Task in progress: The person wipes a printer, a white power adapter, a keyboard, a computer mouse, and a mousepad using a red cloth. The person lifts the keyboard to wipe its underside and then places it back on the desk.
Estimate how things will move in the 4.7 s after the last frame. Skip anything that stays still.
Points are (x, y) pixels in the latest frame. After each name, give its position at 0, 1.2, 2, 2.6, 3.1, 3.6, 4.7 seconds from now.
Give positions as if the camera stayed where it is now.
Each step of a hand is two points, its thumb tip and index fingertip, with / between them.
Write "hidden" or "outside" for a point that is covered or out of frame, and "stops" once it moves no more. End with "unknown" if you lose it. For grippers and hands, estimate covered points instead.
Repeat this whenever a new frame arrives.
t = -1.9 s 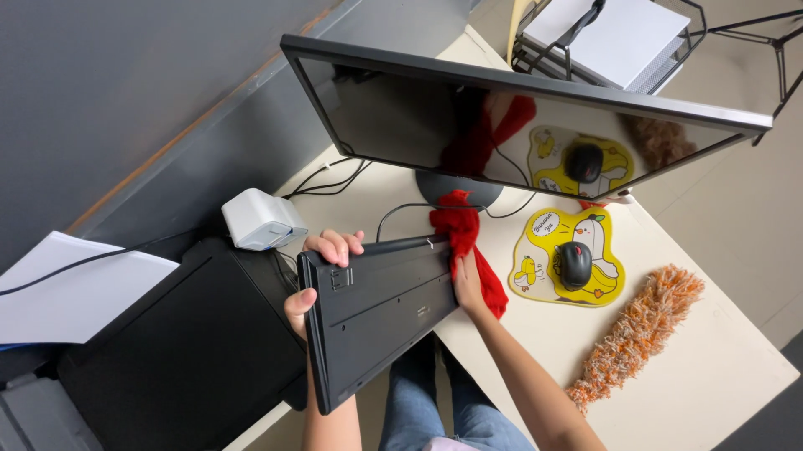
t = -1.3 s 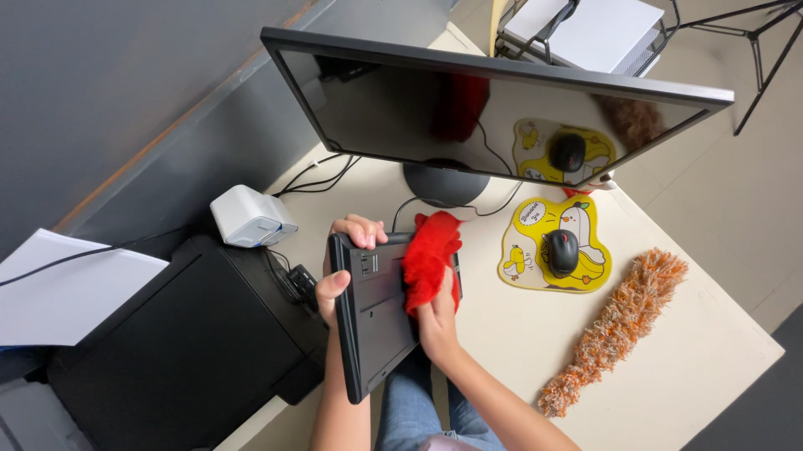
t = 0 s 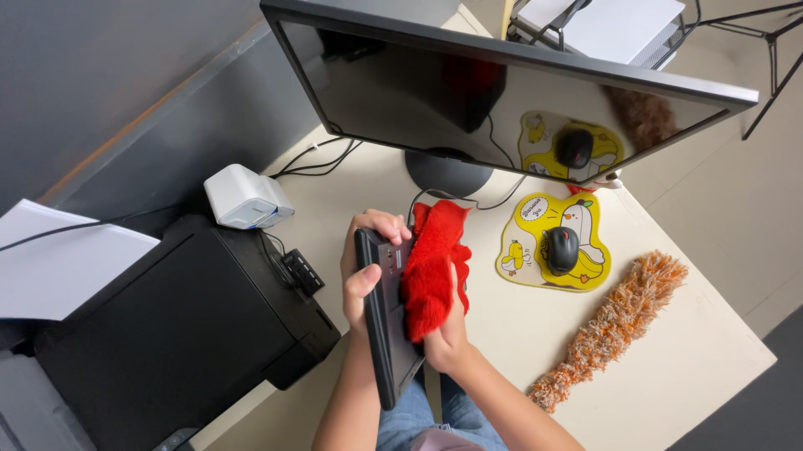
black keyboard: (394, 313) (388, 290) (435, 298) (464, 256) (423, 251) (427, 242) (409, 208)
red cloth: (434, 269) (410, 295) (460, 237) (576, 278) (581, 284) (515, 260) (475, 249)
left hand: (377, 272)/(392, 237) (356, 282)/(369, 243) (426, 238)/(430, 227) (531, 263)/(503, 248) (509, 251)/(485, 249) (471, 233)/(477, 229) (455, 230)/(456, 213)
right hand: (419, 310)/(413, 273) (394, 370)/(376, 348) (463, 256)/(451, 252) (609, 283)/(578, 253) (647, 301)/(611, 257) (541, 265)/(524, 247) (465, 224)/(469, 224)

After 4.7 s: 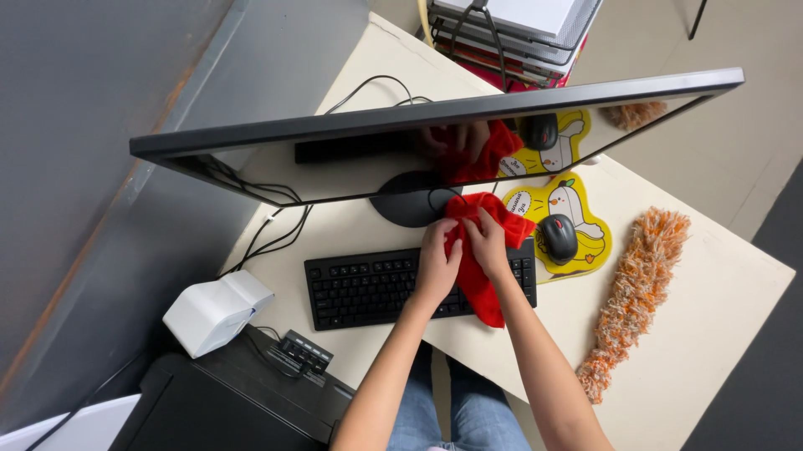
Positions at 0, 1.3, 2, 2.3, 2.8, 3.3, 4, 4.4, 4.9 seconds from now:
red cloth: (484, 244) (556, 232) (502, 214) (488, 219) (504, 214) (558, 241) (526, 236) (530, 243) (515, 238)
black computer mouse: (557, 238) (507, 245) hidden hidden hidden (501, 221) hidden hidden hidden
left hand: (463, 241)/(457, 223) (507, 246)/(508, 234) (506, 267)/(492, 267) (487, 306)/(480, 301) (469, 285)/(470, 279) (440, 212)/(451, 204) (482, 251)/(488, 246) (491, 251)/(481, 216) (498, 220)/(484, 208)
right hand: (466, 222)/(471, 219) (606, 239)/(604, 221) (540, 181)/(527, 176) (518, 182)/(509, 179) (562, 190)/(549, 182) (560, 233)/(559, 224) (475, 202)/(485, 197) (510, 214)/(514, 199) (515, 226)/(512, 210)

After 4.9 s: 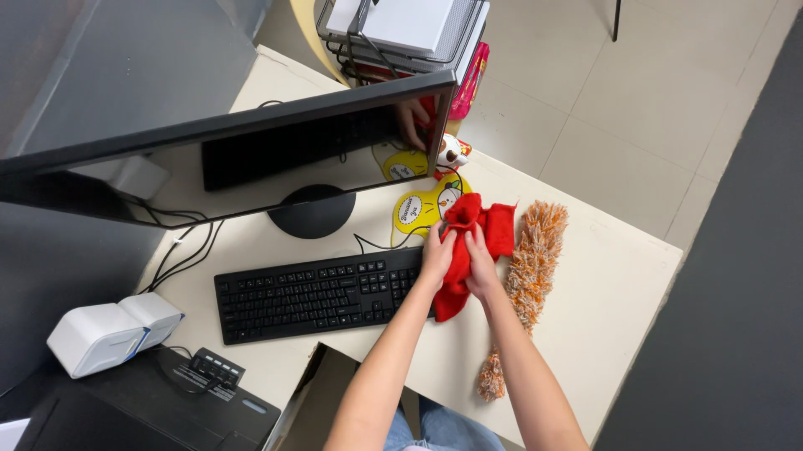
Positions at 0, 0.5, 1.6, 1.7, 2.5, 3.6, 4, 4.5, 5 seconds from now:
black keyboard: (324, 294) (324, 294) (324, 294) (324, 294) (324, 294) (280, 298) (300, 299) (301, 298) (287, 304)
red cloth: (472, 244) (479, 262) (361, 246) (357, 237) (319, 222) (409, 332) (424, 333) (447, 337) (492, 325)
black computer mouse: hidden (450, 231) (454, 249) (454, 249) (454, 249) (454, 249) (454, 249) (454, 249) (447, 251)
left hand: (453, 228)/(441, 218) (459, 235)/(446, 220) (295, 269)/(289, 246) (291, 270)/(287, 246) (280, 260)/(282, 248) (392, 283)/(378, 245) (410, 267)/(383, 240) (450, 257)/(429, 228) (455, 276)/(446, 240)
right hand: (469, 234)/(467, 218) (503, 260)/(503, 244) (324, 209)/(330, 196) (333, 195)/(335, 181) (275, 218)/(288, 212) (406, 309)/(409, 298) (411, 303)/(420, 291) (429, 318)/(429, 304) (488, 310)/(493, 294)

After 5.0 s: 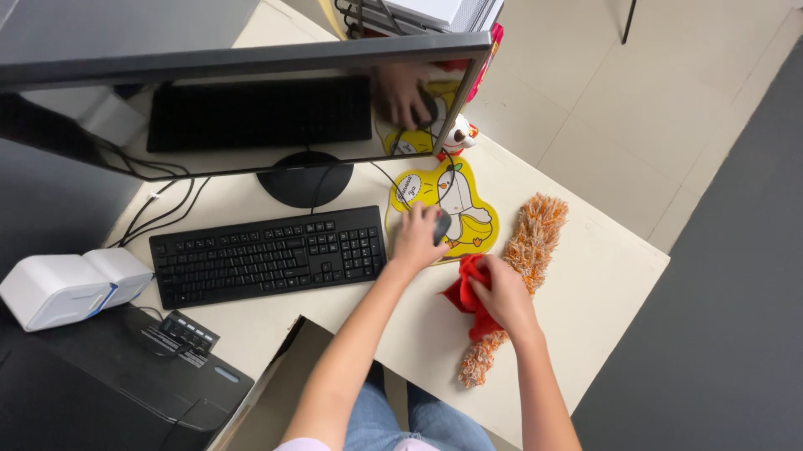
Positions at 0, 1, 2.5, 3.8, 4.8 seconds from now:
red cloth: (474, 296) (492, 234) (497, 258) (499, 255) (496, 245)
black computer mouse: (438, 225) (329, 235) stops
left hand: (443, 249)/(439, 213) (438, 263)/(439, 238) (448, 258)/(447, 249) (448, 275)/(444, 270) (442, 273)/(441, 268)
right hand: (472, 281)/(479, 267) (473, 224)/(464, 200) (494, 227)/(492, 209) (464, 217)/(467, 213) (462, 208)/(472, 199)

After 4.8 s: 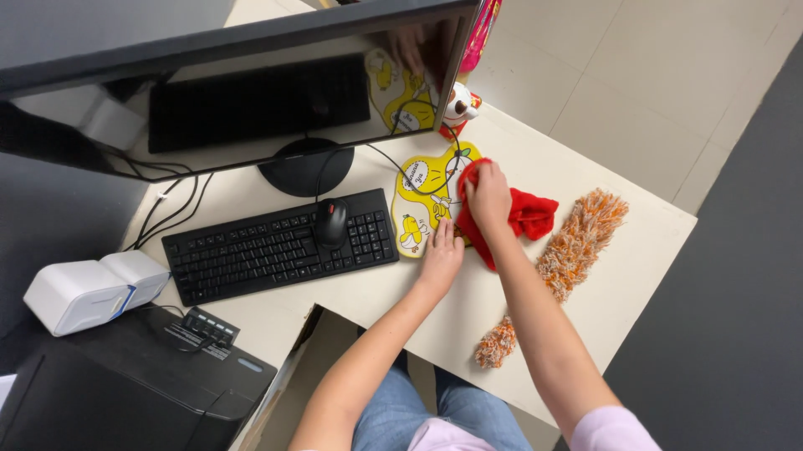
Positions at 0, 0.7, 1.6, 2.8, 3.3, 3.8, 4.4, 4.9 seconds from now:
red cloth: (504, 215) (500, 185) (476, 190) (466, 237) (532, 219) (531, 219) (546, 231) (636, 341)
black computer mouse: (330, 223) (330, 223) (330, 223) (330, 223) (381, 204) (476, 194) (518, 205) (525, 215)
left hand: (452, 249)/(451, 244) (445, 252)/(450, 246) (441, 245)/(424, 223) (390, 220)/(381, 204) (393, 214)/(376, 188) (484, 212)/(473, 183) (502, 241)/(502, 215) (590, 348)/(616, 331)
right hand: (467, 181)/(477, 171) (456, 166)/(468, 140) (428, 187)/(430, 156) (444, 240)/(451, 219) (510, 203)/(526, 180) (511, 197)/(522, 184) (558, 239)/(565, 224) (687, 361)/(654, 320)

